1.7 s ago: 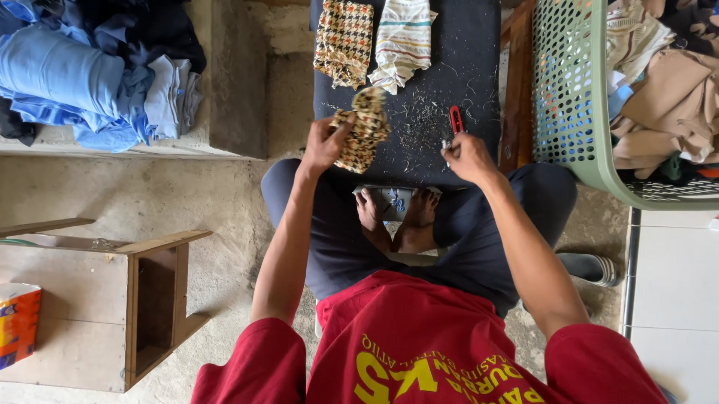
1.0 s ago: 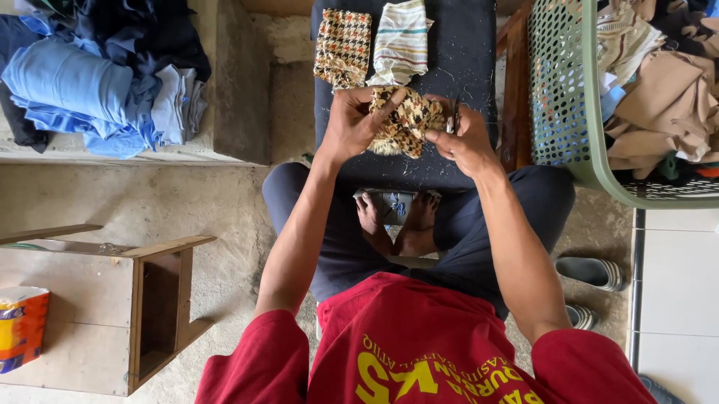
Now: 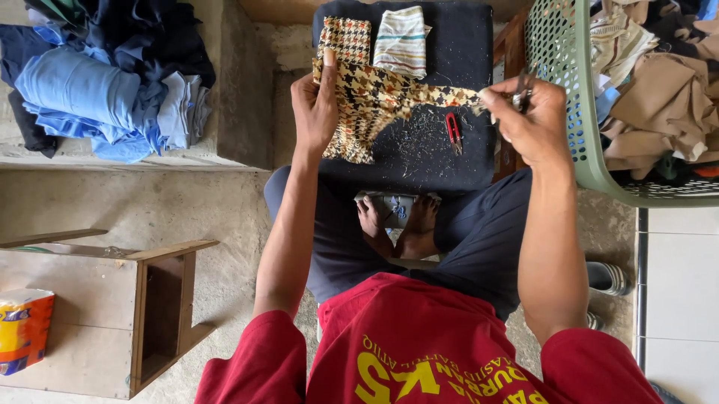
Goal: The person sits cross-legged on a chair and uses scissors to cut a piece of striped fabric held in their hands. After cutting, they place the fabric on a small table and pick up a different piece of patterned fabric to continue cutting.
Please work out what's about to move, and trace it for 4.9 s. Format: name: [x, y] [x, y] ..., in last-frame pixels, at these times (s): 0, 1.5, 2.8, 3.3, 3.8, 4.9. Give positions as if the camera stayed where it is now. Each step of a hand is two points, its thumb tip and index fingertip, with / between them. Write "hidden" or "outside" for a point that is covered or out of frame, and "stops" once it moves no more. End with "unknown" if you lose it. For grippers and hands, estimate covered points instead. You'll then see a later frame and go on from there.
houndstooth fabric scrap: [376, 107] [387, 112] [379, 162] [406, 159] [406, 153] [409, 149]
black metal thread snips: [522, 94] [602, 60] [520, 95] [518, 103] [490, 125] [497, 129]
left hand: [332, 62]/[320, 105] [354, 92]/[332, 118] [458, 126]/[459, 133] [467, 149]/[469, 147] [452, 135]/[460, 122] [460, 132]/[467, 112]
right hand: [485, 96]/[486, 98] [555, 56]/[554, 54] [477, 101]/[474, 98] [478, 107]/[473, 106] [500, 129]/[494, 159] [483, 114]/[488, 157]

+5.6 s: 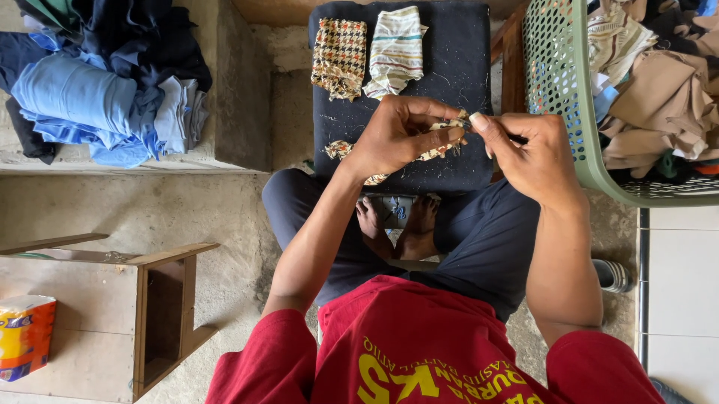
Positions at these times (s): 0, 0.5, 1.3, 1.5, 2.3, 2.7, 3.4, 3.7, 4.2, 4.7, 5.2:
houndstooth fabric scrap: [407, 154] [395, 156] [382, 148] [387, 147] [397, 146] [413, 136] [450, 125] [454, 123] [438, 102] [420, 77] [391, 108]
black metal thread snips: [494, 131] [510, 108] [471, 143] [506, 124] [478, 111] [508, 90] [607, 35] [657, 14] outside [709, 10] [604, 53]
small frayed fabric offcut: hidden [419, 165] [453, 142] [498, 130] hidden hidden hidden hidden hidden hidden hidden
left hand: [459, 137]/[466, 117] [447, 119]/[455, 108] [413, 100]/[416, 96] [414, 102]/[418, 96] [439, 109]/[438, 91] [434, 128]/[429, 119] [443, 143]/[425, 141] [424, 157]/[381, 153] [361, 117]/[329, 131] [324, 62]/[325, 70] [351, 66]/[354, 79]
right hand: [475, 116]/[492, 161] [486, 101]/[487, 123] [464, 143]/[469, 139] [495, 128]/[512, 119] [430, 116]/[432, 117] [463, 93]/[464, 92] [543, 23]/[544, 29] outside outside outside [559, 48]/[570, 33]

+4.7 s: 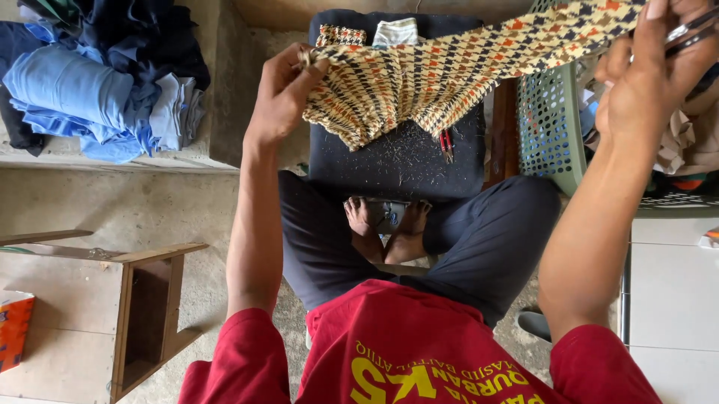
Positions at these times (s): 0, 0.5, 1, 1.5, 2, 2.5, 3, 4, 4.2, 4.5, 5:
houndstooth fabric scrap: [418, 83] [389, 111] [403, 139] [414, 121] [403, 113] [400, 100] [414, 94] [409, 107] [406, 111] [411, 110] [408, 99]
black metal thread snips: [685, 34] [591, 68] [473, 104] [500, 89] [496, 74] [498, 69] [514, 66] [499, 73] stops
left hand: [326, 64]/[327, 71] [352, 69]/[355, 82] [431, 93]/[393, 117] [429, 87]/[383, 106] [428, 74]/[430, 63] [402, 49]/[410, 57] [407, 34]/[405, 70] [432, 74]/[429, 44] [434, 84]/[425, 70] [435, 73]/[437, 70] [445, 70]/[437, 78]
right hand: [658, 7]/[656, 7] [549, 62]/[560, 49] [424, 105]/[430, 93] [451, 85]/[447, 91] [442, 74]/[446, 71] [447, 61]/[447, 66] [460, 59]/[461, 66] [448, 67]/[446, 72] [450, 67]/[447, 71] [454, 70]/[456, 70] [449, 67]/[449, 66]

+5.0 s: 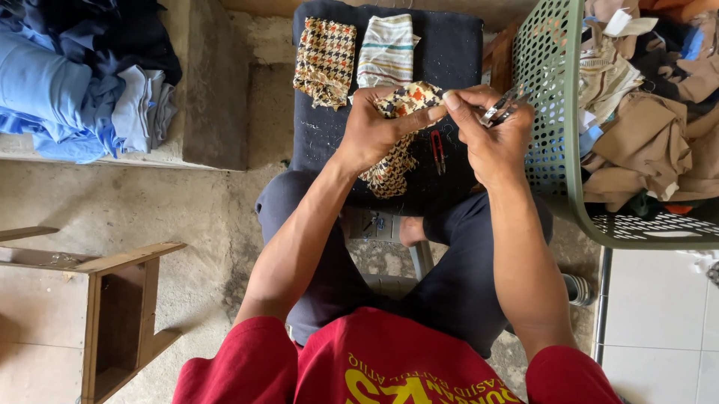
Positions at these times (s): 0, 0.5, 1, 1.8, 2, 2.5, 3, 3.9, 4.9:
houndstooth fabric scrap: [400, 132] [400, 137] [399, 139] [398, 143] [397, 143] [397, 147] [397, 144] [393, 147] [392, 159]
black metal thread snips: [503, 108] [500, 104] [500, 102] [490, 114] [493, 112] [511, 106] [553, 91] [492, 115] [476, 125]
left hand: [444, 110]/[435, 117] [439, 121]/[428, 123] [426, 130]/[420, 124] [439, 130]/[433, 127] [441, 133]/[432, 131] [436, 140]/[430, 134] [431, 131]/[432, 131] [421, 115]/[421, 103] [430, 130]/[428, 121]
right hand: [447, 96]/[447, 95] [450, 101]/[449, 104] [453, 99]/[449, 98] [440, 108]/[437, 109] [443, 107]/[441, 110] [461, 92]/[455, 102] [525, 90]/[556, 84] [442, 114]/[445, 108] [423, 120]/[426, 112]

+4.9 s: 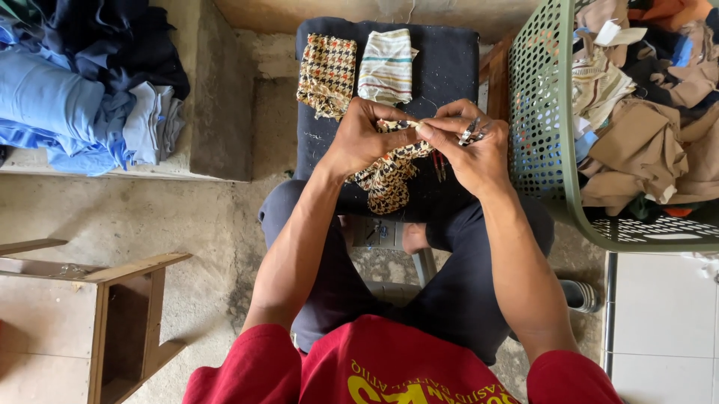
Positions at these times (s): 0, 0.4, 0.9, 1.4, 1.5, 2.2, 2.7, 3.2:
houndstooth fabric scrap: [392, 165] [403, 160] [401, 155] [400, 148] [401, 148] [396, 146] stops
black metal thread snips: [472, 131] [486, 121] [484, 123] [493, 123] [495, 122] [456, 108] [449, 121] [445, 124]
left hand: [427, 137]/[425, 129] [436, 138]/[415, 152] [432, 123]/[416, 141] [425, 120]/[422, 131] [425, 122]/[425, 125] [420, 121]/[416, 117] stops
right hand: [421, 128]/[424, 119] [436, 111]/[437, 106] [435, 125]/[437, 117] [437, 119]/[437, 112] [438, 118]/[438, 111] [470, 109]/[441, 115] [453, 117]/[449, 151] [446, 112]/[446, 152]

